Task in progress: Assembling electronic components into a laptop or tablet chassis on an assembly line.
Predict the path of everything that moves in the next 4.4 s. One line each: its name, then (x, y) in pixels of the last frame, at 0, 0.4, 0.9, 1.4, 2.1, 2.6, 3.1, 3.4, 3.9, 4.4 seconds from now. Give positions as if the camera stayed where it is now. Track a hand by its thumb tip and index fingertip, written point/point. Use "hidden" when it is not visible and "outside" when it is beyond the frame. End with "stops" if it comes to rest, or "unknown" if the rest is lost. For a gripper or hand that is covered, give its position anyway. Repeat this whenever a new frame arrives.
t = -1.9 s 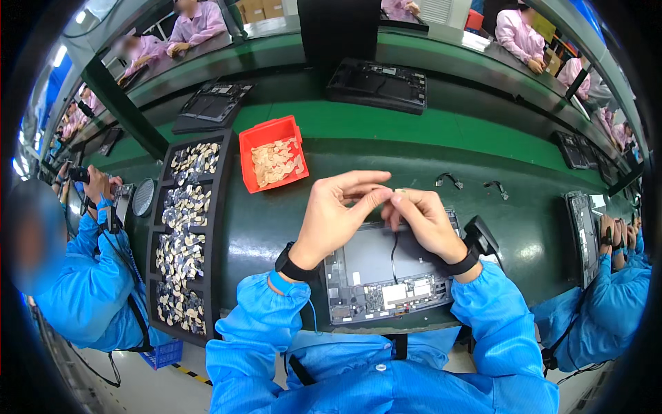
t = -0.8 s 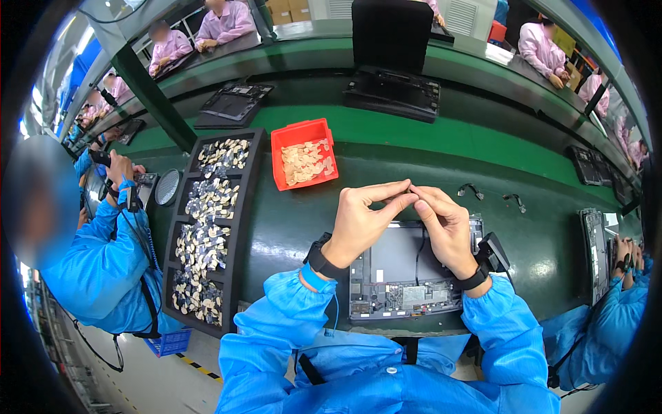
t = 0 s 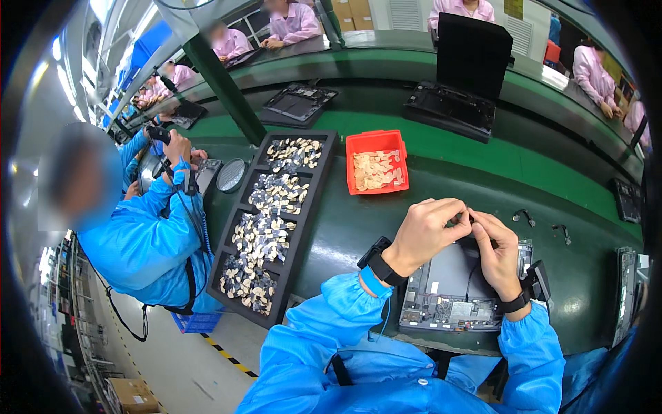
open gray laptop chassis: (462, 288) (462, 288) (462, 288) (462, 288) (462, 288) (468, 286) (459, 302) (452, 306) (434, 310) (471, 327)
short black connector cable: (471, 215) (457, 202) (454, 209) (450, 224) (461, 214) (510, 212) (539, 307) (515, 319) (532, 329) (525, 333)
left hand: (463, 220)/(459, 214) (370, 164)/(366, 151) (451, 222)/(458, 209) (450, 219)/(450, 215) (441, 193)/(432, 187) (478, 248)/(472, 221) (452, 297)/(458, 245) (451, 302)/(439, 260) (403, 328)/(409, 318) (464, 376)/(486, 365)
right hand: (472, 226)/(466, 210) (464, 213)/(458, 192) (455, 225)/(445, 221) (451, 234)/(444, 228) (464, 227)/(460, 206) (512, 212)/(504, 205) (536, 303)/(539, 294) (520, 319)/(525, 310) (536, 324)/(535, 314) (531, 322)/(530, 318)

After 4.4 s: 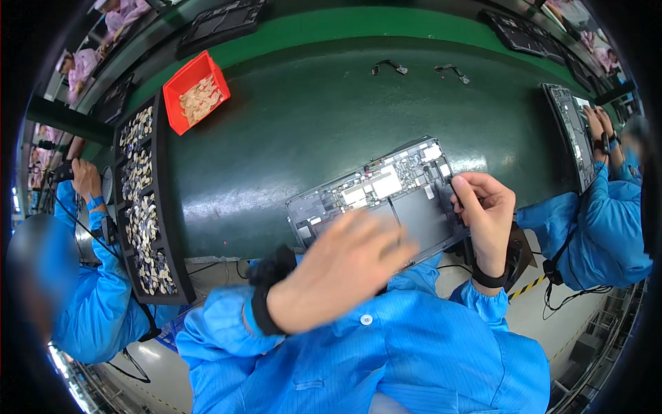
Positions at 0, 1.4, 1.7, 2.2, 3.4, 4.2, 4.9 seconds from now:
open gray laptop chassis: (378, 210) (382, 227) (382, 226) (382, 227) (381, 227) (379, 216) (379, 216)
short black connector cable: (454, 197) (427, 194) (431, 194) (427, 193) (425, 192) (436, 190) (442, 191)
left hand: (392, 273)/(415, 252) (385, 198)/(406, 180) (386, 199)/(408, 180) (385, 199)/(406, 181) (386, 199)/(405, 181) (404, 190)/(426, 175) (431, 206)/(441, 193)
right hand: (455, 181)/(453, 178) (426, 177)/(426, 178) (431, 175)/(430, 177) (426, 178)/(426, 178) (425, 178)/(424, 180) (450, 172)/(448, 168) (468, 165)/(458, 165)

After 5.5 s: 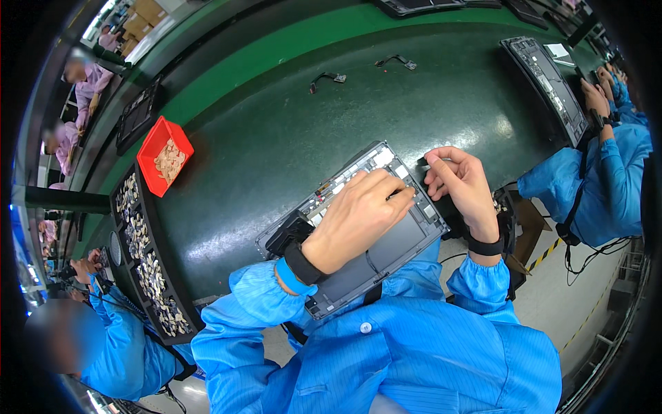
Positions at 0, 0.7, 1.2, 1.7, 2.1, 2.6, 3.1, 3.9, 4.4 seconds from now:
left hand: (404, 208)/(408, 195) (419, 237)/(403, 194) (405, 263)/(402, 201) (401, 244)/(394, 203) (380, 205)/(384, 191) (380, 206)/(385, 193) (388, 210)/(388, 192) (394, 213)/(390, 188) (405, 199)/(405, 183)
right hand: (430, 158)/(425, 160) (416, 181)/(417, 177) (425, 181)/(431, 182) (419, 173)/(425, 177) (424, 190)/(419, 175) (431, 199)/(414, 184) (432, 202)/(414, 184) (426, 191)/(407, 186) (429, 175)/(424, 158)

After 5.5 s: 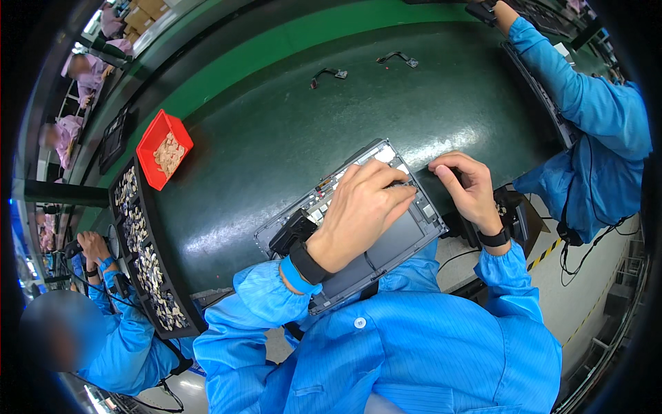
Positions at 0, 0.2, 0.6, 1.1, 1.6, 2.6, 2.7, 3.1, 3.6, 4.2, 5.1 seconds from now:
open gray laptop chassis: (354, 225) (354, 225) (354, 225) (352, 221) (350, 217) (356, 220) (362, 217) (509, 127) (557, 103) (545, 117) (548, 91)
short black connector cable: (412, 186) (412, 187) (412, 189) (407, 181) (403, 173) hidden hidden hidden hidden hidden hidden
left hand: (407, 203)/(410, 192) (407, 205)/(410, 194) (412, 213)/(411, 195) (420, 271)/(409, 190) (405, 261)/(396, 194) (400, 274)/(406, 213) (403, 277)/(412, 216) (411, 273)/(434, 220) (405, 253)/(426, 230) (398, 260)/(422, 241) (398, 253)/(422, 246)
right hand: (437, 170)/(432, 166) (436, 170)/(432, 166) (433, 173)/(428, 168) (415, 180)/(418, 172) (416, 184)/(433, 189) (419, 190)/(412, 189) (429, 190)/(417, 187) (557, 181)/(543, 168) (596, 165)/(587, 157) (587, 169)/(579, 164) (588, 135)/(579, 129)

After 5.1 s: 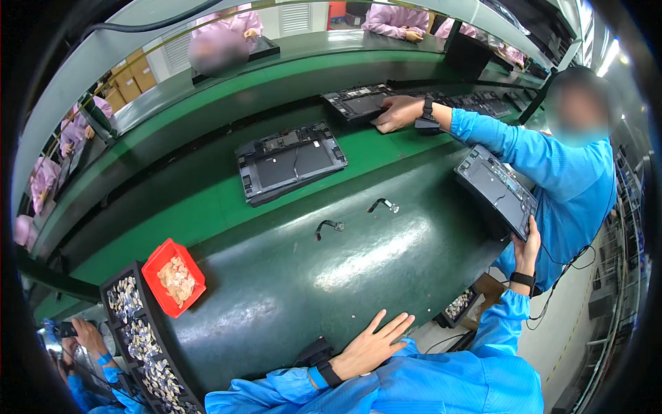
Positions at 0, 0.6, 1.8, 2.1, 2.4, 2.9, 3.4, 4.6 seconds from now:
open gray laptop chassis: (291, 160) (291, 160) (291, 160) (291, 160) (244, 181) (245, 240) (307, 367) (306, 357)
short black connector cable: (329, 225) (329, 225) (329, 225) (329, 225) (329, 225) (329, 225) (329, 225) (342, 303)
left hand: (388, 352)/(405, 343) (386, 353)/(404, 342) (388, 351)/(404, 341) (393, 349)/(405, 341) (400, 345)/(405, 340) (400, 351)/(404, 344) (314, 320)/(314, 294) (310, 307)/(322, 299)
right hand: (533, 217)/(525, 214) (536, 225)/(529, 224) (528, 212)/(527, 221) (482, 181)/(485, 176) (300, 164)/(331, 157) (323, 186)/(321, 179) (345, 238)/(338, 225) (343, 298)/(347, 300)

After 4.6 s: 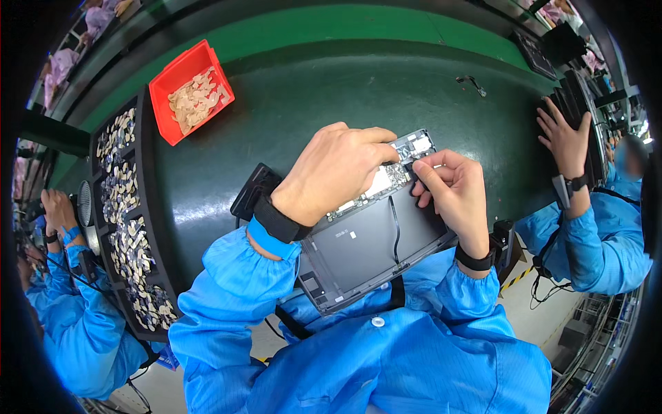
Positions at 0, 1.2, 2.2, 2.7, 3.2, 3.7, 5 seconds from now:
short black connector cable: (412, 172) (410, 169) (410, 165) (422, 173) (421, 181) (422, 181) (414, 164)
left hand: (372, 164)/(390, 157) (371, 161)/(390, 158) (375, 171)/(394, 167) (418, 186)/(426, 170) (421, 193)/(424, 184) (426, 198)/(428, 188) (419, 236)/(413, 175)
right hand: (417, 164)/(417, 171) (412, 165)/(414, 172) (411, 158)/(410, 169) (442, 167)/(431, 165) (463, 153)/(450, 151) (456, 158)/(445, 156) (425, 170)/(433, 170)

